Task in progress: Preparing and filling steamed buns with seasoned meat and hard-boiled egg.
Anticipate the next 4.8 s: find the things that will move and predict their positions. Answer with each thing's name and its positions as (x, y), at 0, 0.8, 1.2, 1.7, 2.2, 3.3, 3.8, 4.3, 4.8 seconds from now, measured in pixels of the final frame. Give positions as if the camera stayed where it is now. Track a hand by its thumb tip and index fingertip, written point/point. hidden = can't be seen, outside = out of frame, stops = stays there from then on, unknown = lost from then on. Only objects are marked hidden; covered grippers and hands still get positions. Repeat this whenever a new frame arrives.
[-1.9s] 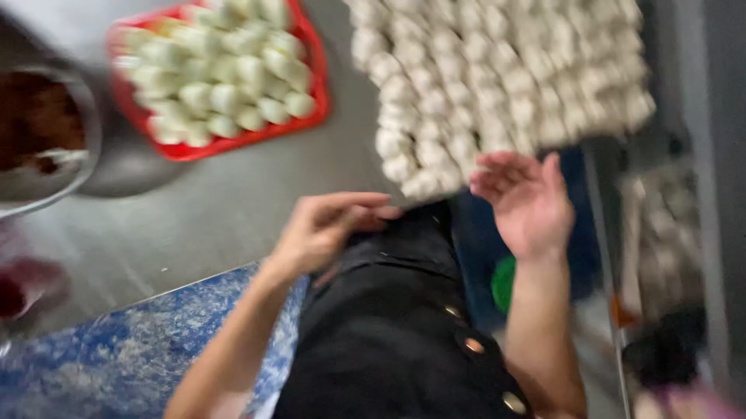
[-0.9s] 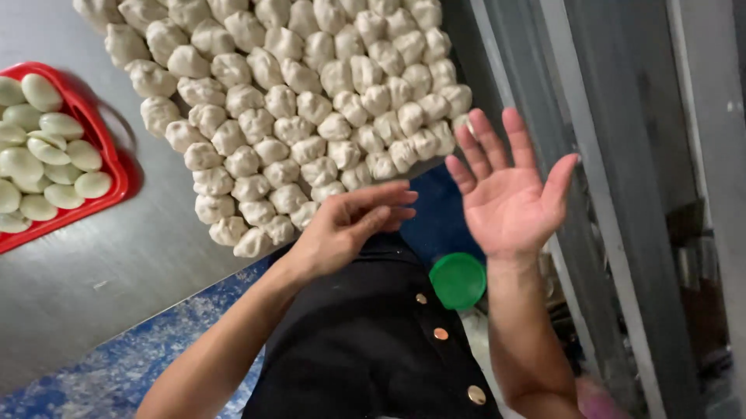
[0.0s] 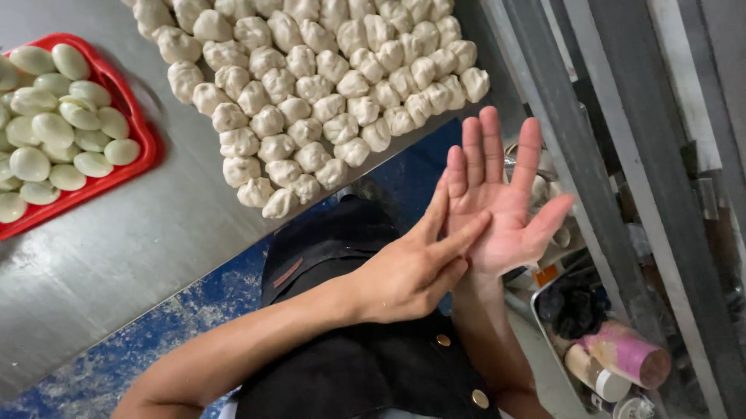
red tray of boiled eggs: (49, 130) (49, 130) (49, 130) (49, 130) (49, 130) (15, 122) (13, 112) stops
clump of dough pieces: (469, 72) (469, 72) (488, 61) (399, 133) (160, 237) (159, 275) stops
clump of dough pieces: hidden hidden hidden (446, 23) outside (269, 213) (84, 160) (187, 180) (212, 186)
left hand: (462, 266)/(488, 206) (471, 216)/(479, 187) (476, 168)/(480, 159) (389, 110)/(390, 107) (140, 219)/(151, 207) (61, 175)/(70, 165) (86, 177)/(111, 172) outside outside
right hand: (576, 205)/(530, 128) (480, 58)/(492, 33) (482, 47)/(494, 46) (455, 2)/outside outside (266, 173)/(264, 168) (66, 113)/(75, 106) (178, 149)/(179, 141) (204, 153)/(207, 149)

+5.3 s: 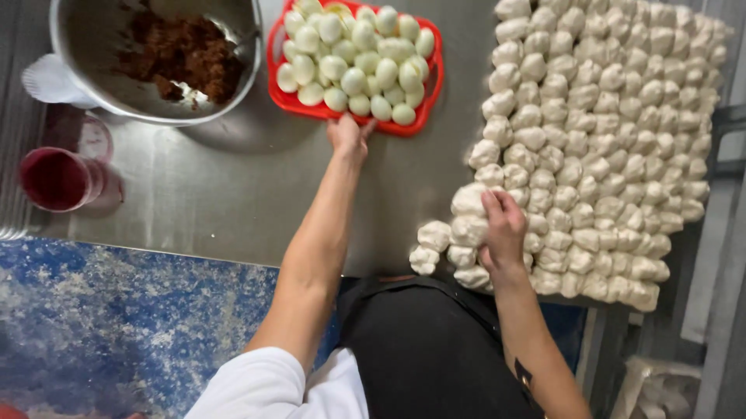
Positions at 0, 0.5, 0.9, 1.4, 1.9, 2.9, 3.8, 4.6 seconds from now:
red tray of boiled eggs: (354, 63) (348, 89) stops
clump of dough pieces: (429, 247) (429, 247) (440, 253) (447, 220) (411, 203) (420, 199) stops
clump of dough pieces: (470, 214) (428, 159) (425, 149) stops
clump of dough pieces: hidden hidden hidden hidden hidden (662, 216) (445, 282) (417, 245)
clump of dough pieces: hidden hidden hidden hidden hidden hidden (701, 180) (443, 250)
left hand: (345, 106)/(337, 96) (347, 143)/(344, 135) (344, 225)/(346, 219) (416, 159)/(415, 155) (474, 271)/(474, 242) (677, 302)/(668, 296) (455, 278)/(437, 265) (449, 252)/(441, 236)
right hand: (489, 195)/(485, 192) (449, 148)/(442, 142) (424, 256)/(445, 230) (438, 217)/(444, 196) (402, 208)/(410, 174) (668, 204)/(672, 207) (723, 169)/(712, 168) (494, 303)/(501, 243)

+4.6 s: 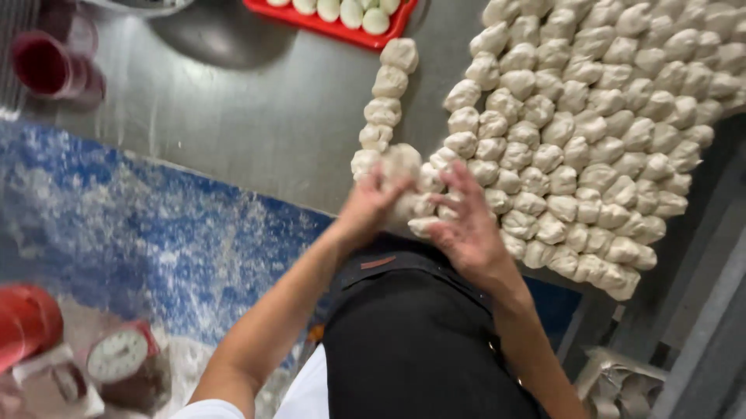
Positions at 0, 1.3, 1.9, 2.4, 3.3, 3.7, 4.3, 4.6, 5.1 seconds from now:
clump of dough pieces: (400, 175) (383, 79) stops
clump of dough pieces: hidden outside (519, 160) (371, 125) stops
clump of dough pieces: hidden hidden (733, 12) (617, 53) (350, 147) (369, 162) stops
clump of dough pieces: hidden hidden hidden hidden hidden hidden outside outside (560, 162)
left hand: (408, 178)/(408, 166) outside/(741, 64) (496, 148)/(504, 156) (385, 139)/(350, 115) (356, 161)/(331, 134) (330, 172)/(298, 156) (417, 190)/(393, 168) (624, 90)/(614, 63) (534, 166)/(540, 164)
right hand: (431, 226)/(454, 164) outside (690, 2)/(687, 17) unknown

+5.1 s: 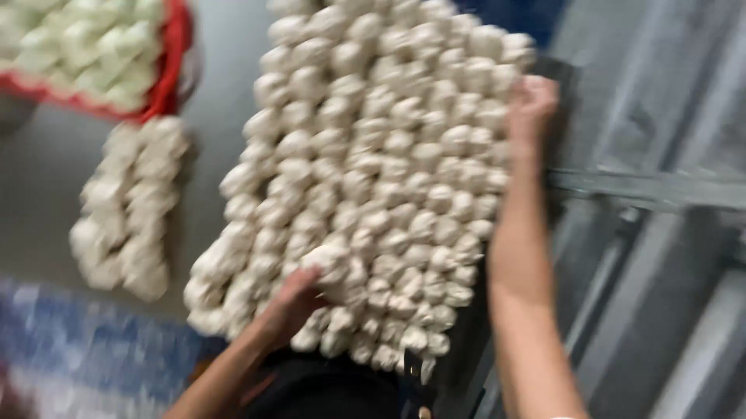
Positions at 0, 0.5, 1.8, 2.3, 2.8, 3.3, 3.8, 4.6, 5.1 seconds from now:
clump of dough pieces: (335, 271) (161, 326) (114, 303) stops
clump of dough pieces: (519, 99) hidden (96, 125) (80, 143) stops
clump of dough pieces: hidden hidden (498, 207) (507, 197) (478, 225) (393, 263) (173, 236) (53, 181) (53, 181)
clump of dough pieces: hidden hidden hidden hidden (514, 235) (589, 249) (345, 297) (23, 284) (78, 201)
left hand: (318, 268)/(340, 257) (178, 318)/(177, 307) (120, 150)/(81, 110) (383, 227)/(390, 204) (464, 202)/(486, 210) (403, 233)/(417, 237) (165, 236)/(179, 212) (41, 278)/(88, 239) (89, 194)/(99, 195)

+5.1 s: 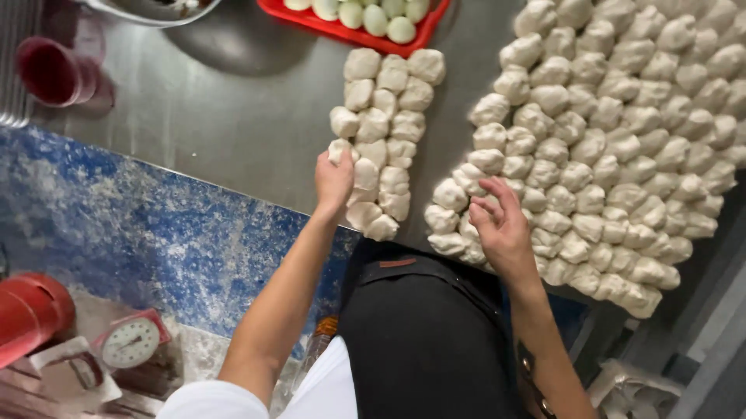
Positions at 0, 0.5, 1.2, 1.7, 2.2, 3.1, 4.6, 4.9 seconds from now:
clump of dough pieces: (340, 151) (350, 153) (365, 157) (365, 157) (365, 157) hidden hidden hidden
clump of dough pieces: hidden outside outside (539, 205) (329, 204) (341, 180) hidden hidden
clump of dough pieces: hidden hidden hidden (661, 210) (710, 218) (318, 222) (347, 186) (347, 186)
clump of dough pieces: hidden hidden hidden hidden hidden hidden outside (679, 250)
left hand: (345, 147)/(342, 150) (324, 157)/(288, 128) outside (534, 184)/(531, 184) (340, 200)/(332, 186) (318, 219)/(316, 204) outside (659, 219)/(649, 221)
right hand: (475, 207)/(485, 179) (698, 211)/(713, 199) outside (704, 188)/(695, 201) (712, 174)/(700, 182) (477, 209)/(492, 163) outside (691, 291)/(693, 277)

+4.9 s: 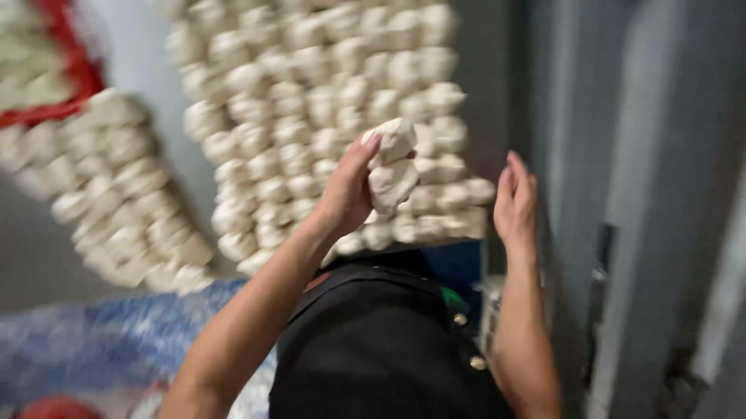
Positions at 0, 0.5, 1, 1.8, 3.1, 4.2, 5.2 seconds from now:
clump of dough pieces: (390, 163) (190, 201) (75, 163) (98, 175) stops
clump of dough pieces: (472, 204) (539, 170) (447, 197) (47, 250) hidden (98, 238) hidden
clump of dough pieces: hidden hidden hidden hidden (421, 205) (150, 270) (131, 270)
left hand: (370, 135)/(393, 130) (106, 207)/(163, 179) (78, 185)/(52, 158) (82, 255)/(50, 232) (422, 205)/(427, 179) (165, 266)/(148, 265) (67, 230)/(53, 223)
right hand: (506, 167)/(511, 148) (549, 141)/(553, 146) (473, 164)/(475, 159) (203, 245)/(208, 198) (474, 196)/(464, 170) unknown

